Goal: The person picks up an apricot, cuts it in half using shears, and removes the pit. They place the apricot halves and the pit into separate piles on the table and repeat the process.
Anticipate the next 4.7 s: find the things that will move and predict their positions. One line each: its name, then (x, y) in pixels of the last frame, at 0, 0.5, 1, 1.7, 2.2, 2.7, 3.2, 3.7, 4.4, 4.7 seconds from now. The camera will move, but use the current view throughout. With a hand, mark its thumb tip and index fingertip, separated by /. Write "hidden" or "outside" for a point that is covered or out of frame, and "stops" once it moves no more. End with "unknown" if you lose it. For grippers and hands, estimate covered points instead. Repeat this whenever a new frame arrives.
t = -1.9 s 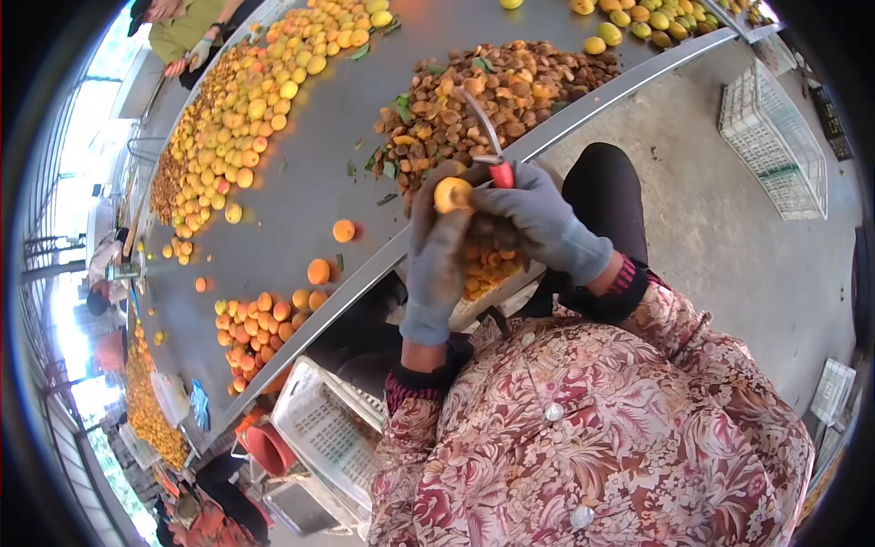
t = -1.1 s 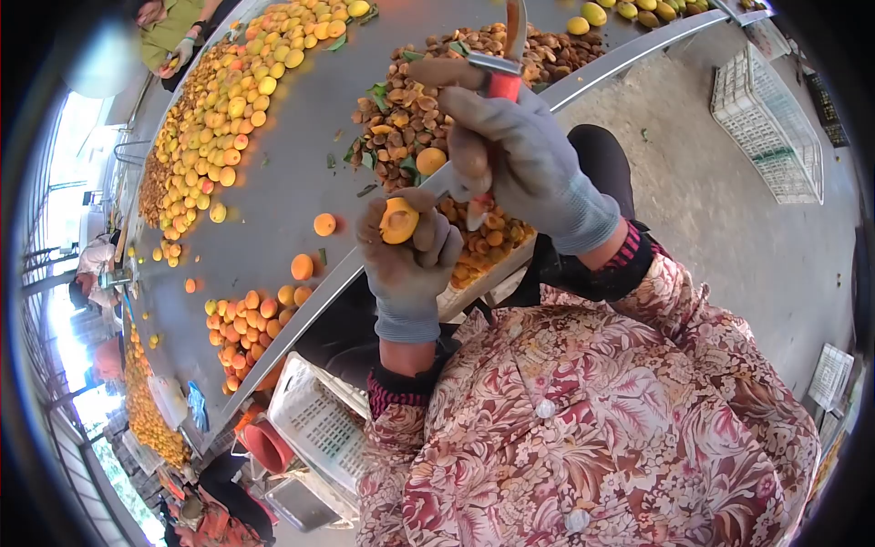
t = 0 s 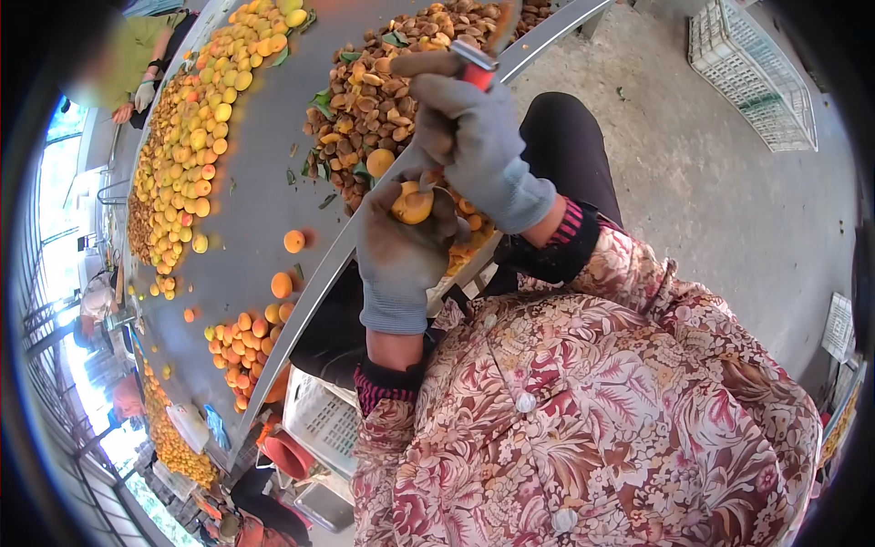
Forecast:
red-handled curved knife: (477, 74) (482, 88) (444, 97) (505, 62) (382, 178) (382, 154) (386, 158) (447, 69) (449, 77) (449, 76)
yellow-orange apricot: (412, 204) (412, 206) (411, 188) (407, 182) (370, 196) (365, 187) (354, 190) (428, 239) hidden hidden
yellow-orange apricot half: (380, 163) (380, 163) (380, 163) (380, 163) (380, 163) (380, 163) (380, 163) (380, 163) (351, 177) (348, 232)
left hand: (392, 186)/(420, 171) (402, 188)/(427, 174) (382, 167)/(405, 153) (384, 164)/(416, 148) (351, 177)/(374, 159) (332, 177)/(361, 147) (322, 180)/(350, 144) (438, 241)/(433, 210) (357, 159)/(341, 152) (334, 243)/(353, 192)
right hand: (429, 82)/(400, 72) (428, 86)/(407, 78) (403, 80)/(387, 69) (463, 54)/(438, 48) (382, 206)/(367, 175) (366, 191)/(368, 186) (371, 187)/(371, 183) (422, 88)/(407, 87) (422, 97)/(418, 102) (423, 97)/(419, 102)

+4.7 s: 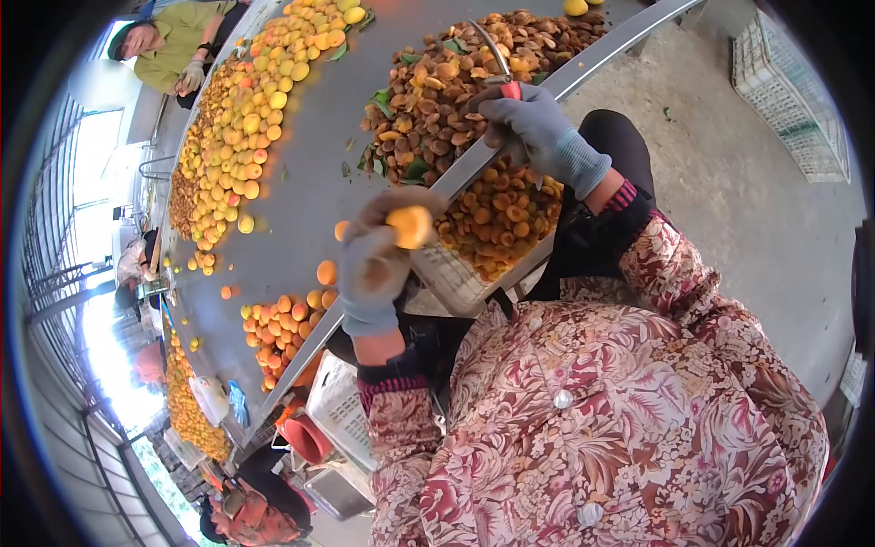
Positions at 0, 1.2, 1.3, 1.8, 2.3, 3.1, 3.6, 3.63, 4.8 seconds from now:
red-handled curved knife: (510, 88) (548, 88) (577, 81) (549, 75) (490, 97) (486, 242) (495, 251) (495, 250) (477, 238)
orange apricot: (342, 231) (412, 215) (426, 219) (454, 222) (456, 212) (392, 199) (412, 219) (413, 219) (413, 206)
left hand: (394, 234)/(415, 189) (426, 230)/(408, 170) (439, 234)/(425, 181) (463, 234)/(451, 186) (472, 228)/(458, 191) (402, 212)/(384, 169) (428, 228)/(403, 190) (428, 231)/(406, 191) (384, 215)/(431, 187)
right hand: (485, 105)/(481, 110) (502, 98)/(453, 91) (525, 92)/(473, 74) (501, 86)/(459, 71) (430, 121)/(406, 112) (469, 264)/(474, 263) (479, 273)/(494, 269) (480, 273)/(494, 268) (470, 259)/(486, 233)

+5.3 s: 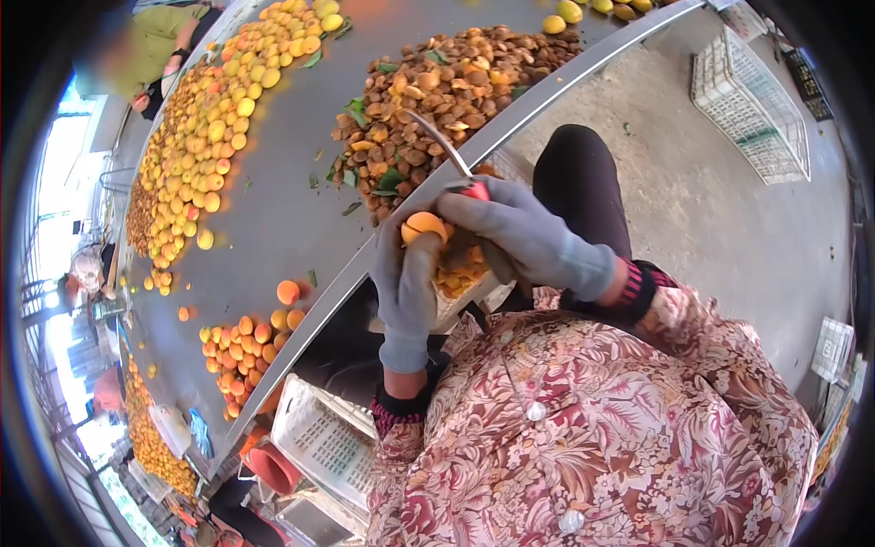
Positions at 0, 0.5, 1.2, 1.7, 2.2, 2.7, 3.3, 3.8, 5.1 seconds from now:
red-handled curved knife: (472, 186) (458, 199) (487, 176) (461, 203) (450, 211) (409, 147) (481, 124) (439, 186) (506, 273)
orange apricot: (424, 230) (434, 235) (450, 198) (428, 240) (421, 244) (408, 257) hidden hidden hidden
red-blushed orange apricot: (287, 291) (287, 291) (287, 291) (287, 291) (287, 291) (287, 291) (287, 288) (373, 224) (399, 238)
left hand: (423, 232)/(419, 207) (443, 243)/(421, 209) (440, 257)/(420, 221) (443, 245)/(417, 204) (436, 245)/(414, 222) (421, 263)/(393, 242) (284, 284)/(268, 263) (382, 241)/(375, 191) (415, 253)/(381, 207)
right hand: (448, 203)/(439, 213) (438, 219)/(433, 227) (469, 165)/(452, 197) (438, 214)/(432, 246) (429, 226)/(423, 248) (393, 171)/(401, 171) (462, 139)/(444, 143) (419, 214)/(399, 211) (496, 296)/(511, 281)

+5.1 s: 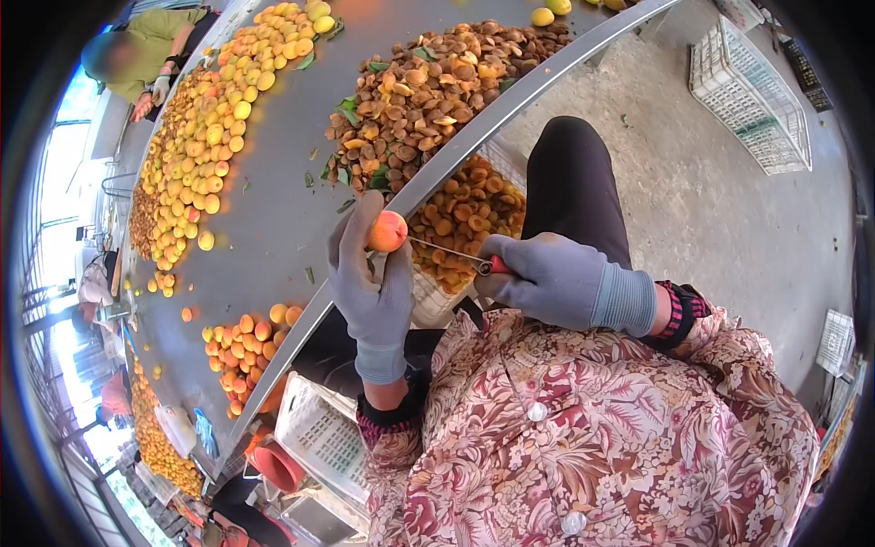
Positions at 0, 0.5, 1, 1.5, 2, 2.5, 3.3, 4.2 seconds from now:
red-handled curved knife: (492, 264) (472, 262) (452, 250) (451, 251) (451, 247) (455, 240) (444, 127) (473, 153)
red-blushed orange apricot: (386, 231) (388, 235) (395, 218) (404, 222) (399, 219) (405, 229) (368, 247) (371, 246)
left hand: (402, 246)/(367, 201) (397, 249)/(377, 210) (363, 234)/(404, 193) (376, 229)/(425, 205) (371, 224)/(422, 196) (376, 217)/(435, 209) (342, 248)/(387, 205) (345, 243)/(377, 219)
right hand: (482, 286)/(499, 271) (468, 282)/(486, 268) (443, 269)/(468, 254) (448, 273)/(468, 251) (453, 269)/(469, 253) (455, 259)/(471, 240) (442, 153)/(456, 129) (448, 179)/(442, 179)

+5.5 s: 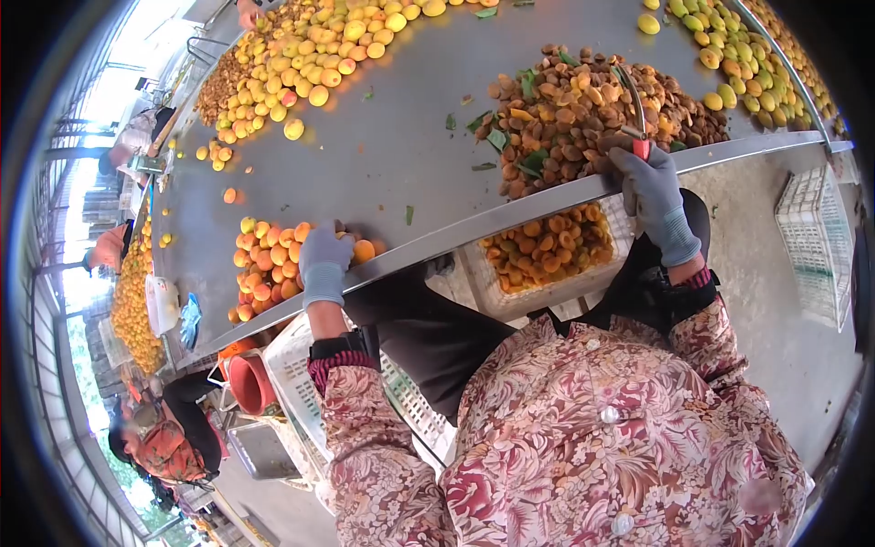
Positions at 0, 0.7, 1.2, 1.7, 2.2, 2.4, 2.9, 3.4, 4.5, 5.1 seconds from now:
red-handled curved knife: (641, 144) (615, 214) (627, 288) (620, 294) (617, 280) (596, 277) (590, 262) (599, 262) (602, 259) (597, 248)
small golden apricot: hidden (547, 206) (533, 216) (532, 224) (535, 219) (529, 213) (545, 202) (556, 200) (576, 209) (572, 204)
left hand: (348, 234)/(339, 230) (566, 238)/(565, 179) (558, 248)/(552, 180) (553, 247)/(548, 188) (557, 231)/(548, 190) (539, 221)/(543, 187) (535, 208)/(571, 182) (545, 200)/(573, 189) (581, 218)/(607, 206) (562, 186)/(607, 208)
right hand: (616, 150)/(606, 142) (580, 227)/(576, 229) (620, 310)/(612, 282) (622, 314)/(619, 289) (611, 294)/(616, 299) (589, 293)/(595, 288) (580, 277)/(586, 270) (589, 284)/(593, 268) (593, 276)/(606, 268) (591, 272)/(600, 252)

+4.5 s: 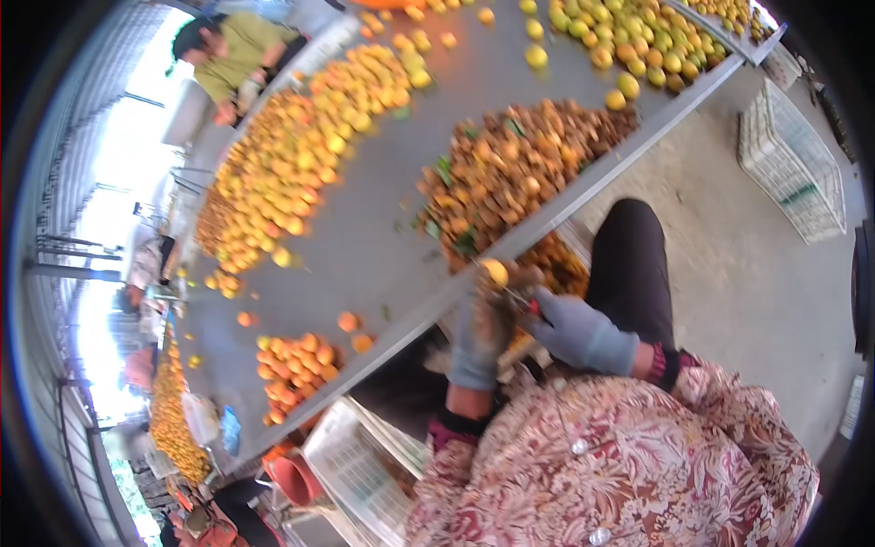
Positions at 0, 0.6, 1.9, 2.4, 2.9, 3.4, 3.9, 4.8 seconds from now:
red-handled curved knife: (530, 305) (525, 296) (519, 272) (510, 263) (536, 262) (581, 220) (574, 211) (556, 221)
small golden apricot: (494, 272) (495, 268) hidden (466, 286) (457, 306) (485, 304) (506, 311) (507, 302)
left hand: (484, 283)/(512, 261) (470, 260)/(519, 261) (523, 299)/(491, 283) (438, 270)/(478, 274) (431, 303)/(473, 283) (464, 294)/(506, 284) (488, 287)/(518, 288) (496, 283)/(513, 290)
right hand: (524, 322)/(540, 310) (522, 320)/(533, 298) (508, 275)/(504, 290) (484, 261)/(481, 270) (516, 269)/(513, 288) (547, 235)/(519, 229) (543, 213)/(506, 197) (515, 228)/(506, 212)

